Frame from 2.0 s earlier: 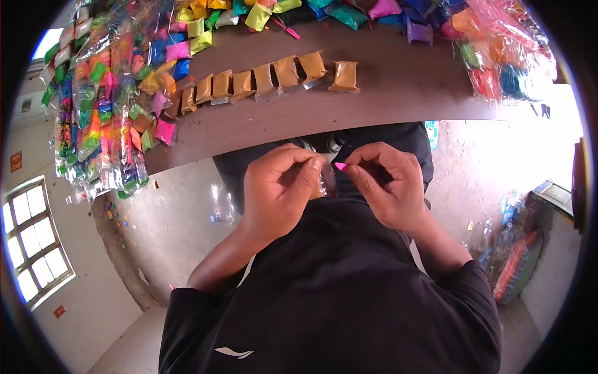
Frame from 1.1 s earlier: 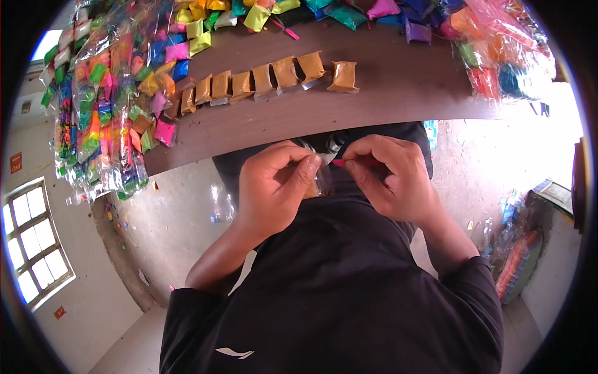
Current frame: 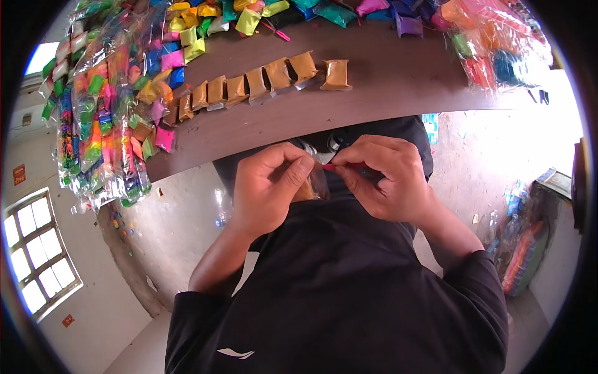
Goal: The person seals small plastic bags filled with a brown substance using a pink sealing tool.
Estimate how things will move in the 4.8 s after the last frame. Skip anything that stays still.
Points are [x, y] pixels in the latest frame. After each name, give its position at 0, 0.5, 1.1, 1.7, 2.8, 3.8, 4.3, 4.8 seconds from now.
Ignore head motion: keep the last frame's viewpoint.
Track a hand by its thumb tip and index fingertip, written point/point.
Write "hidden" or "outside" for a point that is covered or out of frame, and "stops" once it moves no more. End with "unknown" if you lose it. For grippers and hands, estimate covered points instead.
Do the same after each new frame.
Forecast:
small clear bag of brown clay: [309, 187] [304, 178] [293, 147] [265, 141] [274, 146] [280, 140] [278, 140] [275, 137]
pink plastic sculpting tool: [350, 166] [357, 136] [354, 141] [333, 134] [315, 150] [318, 141] [319, 143] hidden
left hand: [308, 161]/[311, 166] [301, 155]/[301, 158] [304, 155]/[306, 143] [283, 146]/[290, 140] [293, 153]/[297, 143] [298, 143]/[309, 133] [299, 137]/[307, 131] [297, 135]/[304, 127]
right hand: [347, 170]/[343, 160] [335, 144]/[338, 151] [325, 150]/[329, 157] [338, 138]/[341, 146] [334, 150]/[328, 142] [344, 149]/[329, 134] [340, 150]/[328, 137] [339, 153]/[330, 143]

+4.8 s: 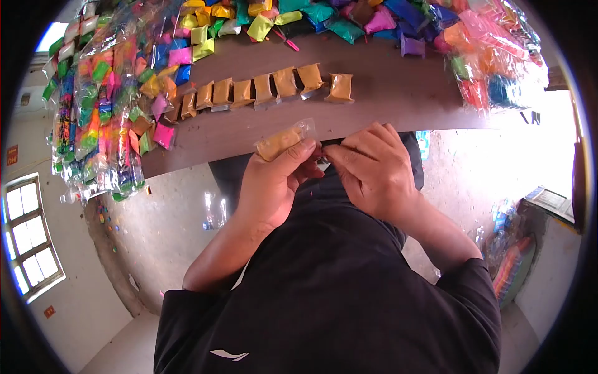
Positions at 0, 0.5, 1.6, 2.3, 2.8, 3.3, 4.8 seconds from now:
small clear bag of brown clay: [283, 141] [287, 140] [301, 149] [314, 161] [321, 180] [316, 181] [325, 190]
pink plastic sculpting tool: hidden hidden [357, 171] [366, 149] [405, 124] [344, 175] [331, 177]
left hand: [304, 141]/[310, 135] [305, 141]/[313, 137] [311, 155]/[318, 155] [316, 162]/[319, 155] [317, 163]/[318, 165] [310, 160]/[317, 160] [323, 179]/[322, 171]
right hand: [342, 161]/[335, 151] [347, 163]/[337, 151] [337, 170]/[331, 157] [328, 162]/[331, 161] [379, 106]/[378, 123] [349, 164]/[351, 167] [335, 183]/[341, 187]

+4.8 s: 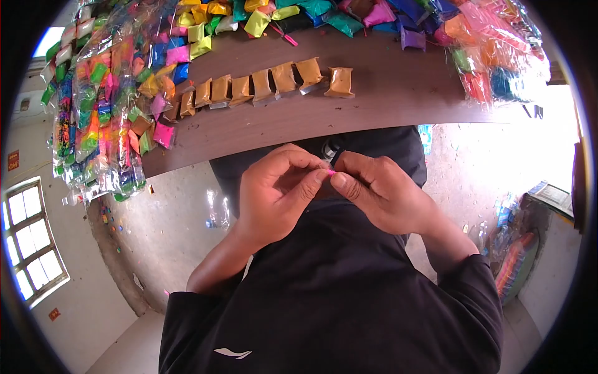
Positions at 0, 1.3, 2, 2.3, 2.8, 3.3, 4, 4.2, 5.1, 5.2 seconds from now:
small clear bag of brown clay: [325, 187] [318, 196] [316, 194] [322, 195] [325, 199] [323, 198] [334, 203] [329, 203] [322, 182] [323, 184]
pink plastic sculpting tool: [332, 173] hidden [334, 177] [330, 175] [332, 173] [332, 169] [363, 149] [372, 143] [338, 174] [338, 176]
left hand: [323, 175]/[322, 167] [320, 177]/[321, 178] [316, 169]/[323, 174] [321, 172]/[324, 175] [324, 173]/[326, 172] [324, 172]/[326, 172] [331, 176]/[332, 171] [327, 183]/[328, 179] [311, 167]/[315, 163] [313, 167]/[317, 165]
right hand: [335, 180]/[342, 183] [365, 156]/[370, 190] [341, 182]/[347, 192] [337, 177]/[344, 190] [329, 182]/[334, 189] [331, 177]/[336, 188] [345, 170]/[341, 200] [375, 145]/[371, 178] [349, 172]/[352, 183] [345, 173]/[352, 186]

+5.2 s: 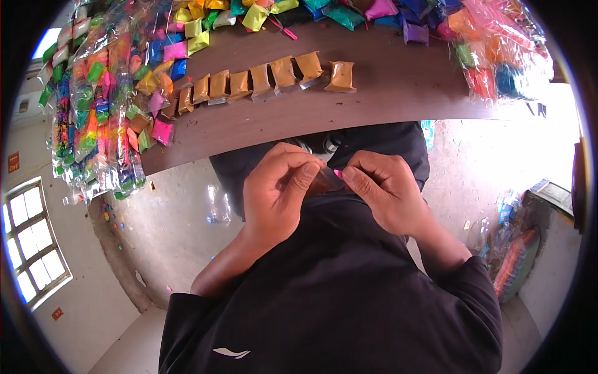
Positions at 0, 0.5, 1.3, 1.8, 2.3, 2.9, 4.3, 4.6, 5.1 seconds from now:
small clear bag of brown clay: [323, 182] [324, 185] [322, 193] [323, 192] [318, 189] [319, 202] [324, 203] stops
pink plastic sculpting tool: [339, 174] [338, 176] [357, 168] [394, 134] [364, 159] [321, 179] [381, 169] stops
left hand: [313, 165]/[317, 163] [316, 166]/[318, 164] [322, 168]/[325, 166] [317, 167]/[317, 170] [308, 163]/[313, 170] [311, 172]/[317, 173] [311, 178]/[319, 182] stops
right hand: [346, 171]/[354, 184] [347, 173]/[356, 187] [327, 187]/[337, 163] [363, 134]/[362, 146] [345, 167]/[341, 166] [330, 179]/[337, 186] [367, 172]/[364, 162] [371, 174]/[366, 168] [371, 177]/[366, 168]

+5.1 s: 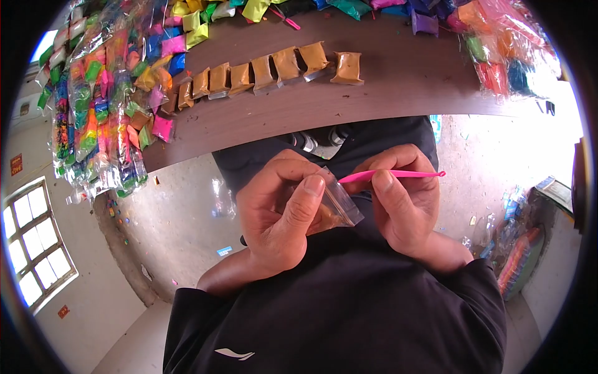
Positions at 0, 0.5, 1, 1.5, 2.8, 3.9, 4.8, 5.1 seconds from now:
small clear bag of brown clay: [331, 207] [336, 212] [335, 216] [340, 223] [347, 238] [343, 223] [326, 174] [318, 162]
pink plastic sculpting tool: [392, 174] [388, 186] [387, 182] [390, 184] [365, 216] [391, 173] [402, 153] [397, 159]
left hand: [314, 184]/[324, 179] [325, 186]/[330, 178] [330, 191]/[331, 177] [335, 201]/[336, 188] [328, 208]/[344, 191] [331, 193]/[342, 189] [334, 187]/[313, 148] [306, 165]/[309, 145]
right hand: [382, 179]/[375, 169] [354, 191]/[362, 177] [358, 190]/[363, 181] [357, 196]/[365, 189] [351, 217]/[370, 220] [348, 190]/[350, 184] [350, 150]/[356, 161] [356, 145]/[361, 163]

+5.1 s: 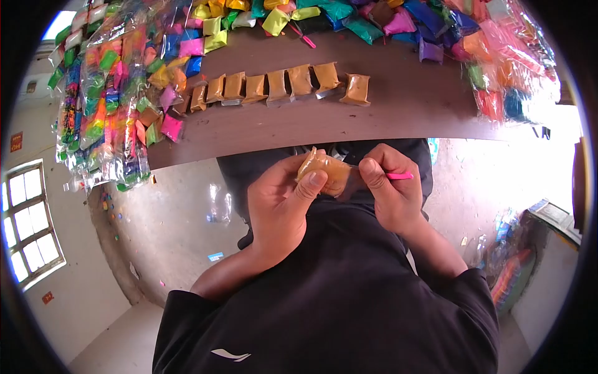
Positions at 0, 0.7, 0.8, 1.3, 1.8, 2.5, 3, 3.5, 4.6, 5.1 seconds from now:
small clear bag of brown clay: [327, 174] [335, 167] [329, 158] [329, 157] [330, 157] [329, 146] [331, 150] [330, 154] stops
pink plastic sculpting tool: [397, 176] [390, 185] [407, 177] [404, 201] [432, 184] [369, 198] [373, 192] [383, 178] stops
left hand: [318, 176]/[320, 158] [318, 152]/[318, 164] [311, 151]/[310, 164] [308, 158]/[305, 167] [310, 155]/[306, 159] [309, 160]/[303, 162] [312, 166]/[303, 168] [313, 169]/[304, 171] [309, 168]/[303, 172] [305, 170]/[298, 167]
right hand: [362, 161]/[365, 178] [343, 174]/[346, 175] [361, 154]/[356, 165] [348, 180]/[361, 158] [410, 152]/[393, 163] [349, 198]/[354, 183] [349, 194]/[352, 182] [365, 177]/[363, 167] [386, 171]/[363, 164] [386, 170]/[362, 167]

